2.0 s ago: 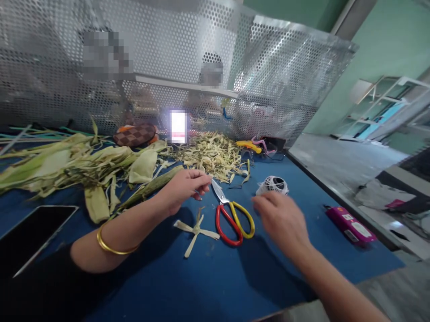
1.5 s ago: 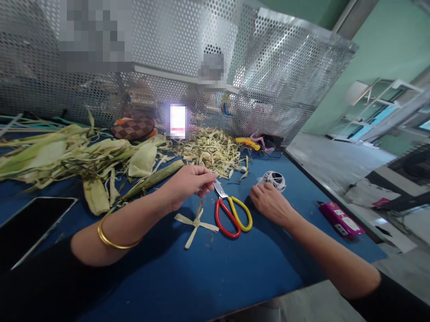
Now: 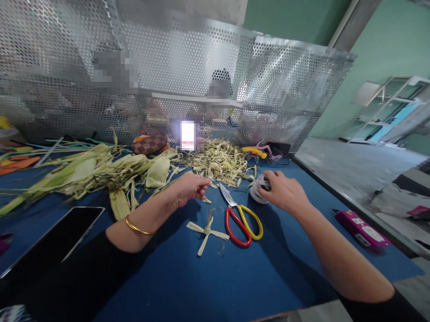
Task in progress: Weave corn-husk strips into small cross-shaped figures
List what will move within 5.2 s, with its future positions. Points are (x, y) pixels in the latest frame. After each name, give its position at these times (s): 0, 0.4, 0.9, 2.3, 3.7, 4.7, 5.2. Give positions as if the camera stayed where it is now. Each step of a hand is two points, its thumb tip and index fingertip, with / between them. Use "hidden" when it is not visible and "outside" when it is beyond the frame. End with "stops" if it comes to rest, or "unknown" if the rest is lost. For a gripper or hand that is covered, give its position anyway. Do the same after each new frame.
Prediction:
red and yellow scissors: (238, 217) (234, 212) (276, 235) stops
corn-husk cross figure: (208, 232) (208, 232) (208, 232) (208, 232) (210, 231) (215, 206) (214, 211)
small folded husk piece: (211, 182) (208, 177) (208, 179) (224, 189) (225, 202) hidden hidden
left hand: (214, 180)/(209, 187) (211, 177)/(207, 183) (211, 176)/(208, 182) (225, 192)/(222, 199) (215, 225)/(211, 229) (218, 209)/(219, 204) (219, 210)/(221, 210)
right hand: (258, 186)/(264, 177) (248, 227)/(241, 212) (280, 223)/(263, 231) (228, 191)/(225, 189) (227, 199)/(229, 203) (227, 199)/(228, 198) (217, 210)/(219, 214)

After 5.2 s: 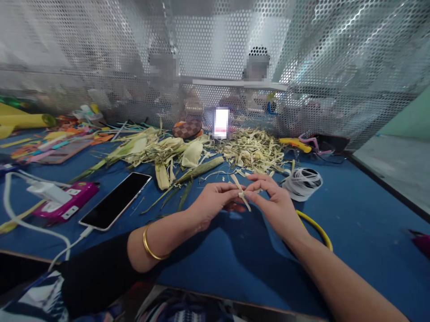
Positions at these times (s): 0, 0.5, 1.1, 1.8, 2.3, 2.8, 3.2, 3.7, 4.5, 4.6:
left hand: (247, 192)/(249, 193) (246, 192)/(248, 194) (248, 196)/(248, 199) (244, 202)/(247, 204) (245, 203)/(246, 208) (252, 193)/(245, 188) (251, 195)/(244, 192) (250, 197)/(246, 194) (247, 197)/(244, 202) (246, 197)/(243, 202)
right hand: (245, 191)/(247, 196) (244, 190)/(248, 194) (246, 192)/(248, 195) (246, 195)/(247, 202) (246, 196)/(250, 187) (249, 188)/(255, 184) (247, 191)/(253, 184) (246, 191)/(251, 187) (249, 195)/(242, 200) (249, 195)/(242, 198)

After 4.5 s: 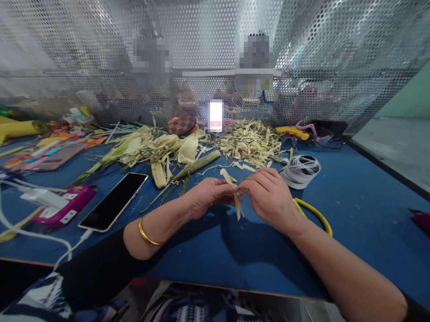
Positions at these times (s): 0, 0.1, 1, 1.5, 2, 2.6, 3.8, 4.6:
corn-husk cross figure: (236, 191) (236, 191) (236, 189) (233, 190) (234, 191) (200, 155) (231, 184) (230, 185)
left hand: (244, 189)/(241, 194) (242, 188)/(240, 194) (241, 190)/(242, 193) (239, 189)/(237, 193) (242, 192)/(242, 196) (195, 147)/(194, 149) (235, 181)/(237, 183) (236, 182)/(231, 189)
right hand: (246, 187)/(239, 192) (246, 186)/(239, 191) (242, 184)/(245, 195) (244, 185)/(239, 185) (241, 187)/(245, 197) (228, 160)/(225, 162) (237, 175)/(246, 180) (244, 176)/(241, 182)

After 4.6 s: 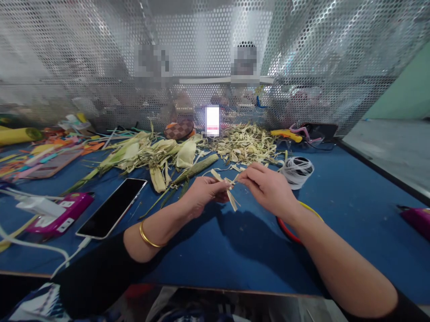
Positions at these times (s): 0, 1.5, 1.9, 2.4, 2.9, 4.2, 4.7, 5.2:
corn-husk cross figure: (228, 188) (231, 196) (238, 199) (222, 179) (234, 205) (226, 198) (225, 185) (228, 186)
left hand: (235, 185)/(230, 192) (239, 198)/(234, 204) (246, 202)/(237, 195) (227, 178)/(227, 181) (239, 208)/(236, 204) (229, 201)/(226, 201) (227, 186)/(224, 186) (231, 184)/(227, 182)
right hand: (242, 178)/(239, 184) (238, 184)/(236, 192) (236, 186)/(240, 189) (238, 187)/(237, 195) (241, 183)/(242, 191) (237, 189)/(234, 198) (233, 188)/(232, 196) (232, 191)/(236, 198)

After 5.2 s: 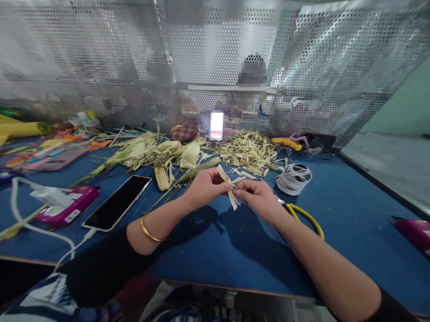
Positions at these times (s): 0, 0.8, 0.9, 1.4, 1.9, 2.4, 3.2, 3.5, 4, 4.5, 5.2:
corn-husk cross figure: (230, 187) (229, 198) (233, 202) (231, 203) (229, 196) (229, 187) (229, 197) (234, 195) (231, 190) (233, 191) (231, 187)
left hand: (234, 185)/(229, 183) (234, 200)/(230, 199) (241, 206)/(235, 202) (237, 208)/(233, 205) (234, 199)/(230, 198) (232, 188)/(227, 188) (235, 199)/(232, 197) (241, 196)/(236, 193) (235, 190)/(231, 189) (240, 189)/(233, 189) (236, 183)/(235, 186)
right hand: (233, 191)/(237, 199) (237, 189)/(236, 197) (236, 191)/(239, 198) (238, 190)/(237, 198) (238, 189)/(236, 195) (236, 189)/(235, 197) (237, 190)/(234, 198) (237, 195)/(240, 199) (237, 189)/(237, 198) (237, 189)/(239, 195) (234, 192)/(231, 190)

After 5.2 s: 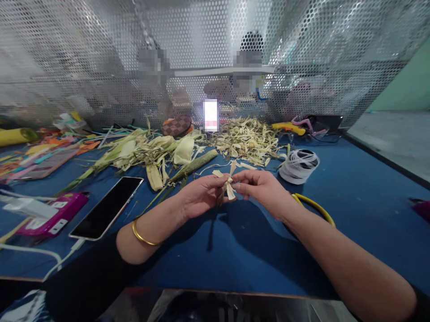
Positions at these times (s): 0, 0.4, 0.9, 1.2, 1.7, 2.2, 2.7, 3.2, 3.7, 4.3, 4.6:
red and yellow scissors: (309, 207) (309, 207) (309, 207) (309, 207) (309, 207) (309, 207) (292, 206) (307, 208) (273, 161) (263, 184) (260, 185)
corn-husk cross figure: (228, 182) (228, 182) (226, 185) (225, 189) (224, 192) (225, 192) (220, 183) (215, 177) (220, 168) (216, 163) (220, 167)
left hand: (233, 177)/(233, 181) (231, 177)/(233, 180) (233, 182)/(231, 183) (232, 187)/(228, 192) (232, 190)/(226, 195) (234, 191)/(228, 194) (225, 182)/(220, 187) (221, 177)/(215, 183) (224, 166)/(219, 170) (219, 160)/(215, 166) (225, 165)/(221, 171)
right hand: (232, 188)/(229, 185) (233, 186)/(236, 191) (239, 183)/(242, 191) (244, 177)/(248, 186) (233, 188)/(231, 192) (237, 183)/(234, 191) (293, 209)/(296, 207) (314, 216)/(300, 193) (268, 160)/(251, 164) (250, 184)/(245, 191) (244, 187)/(247, 192)

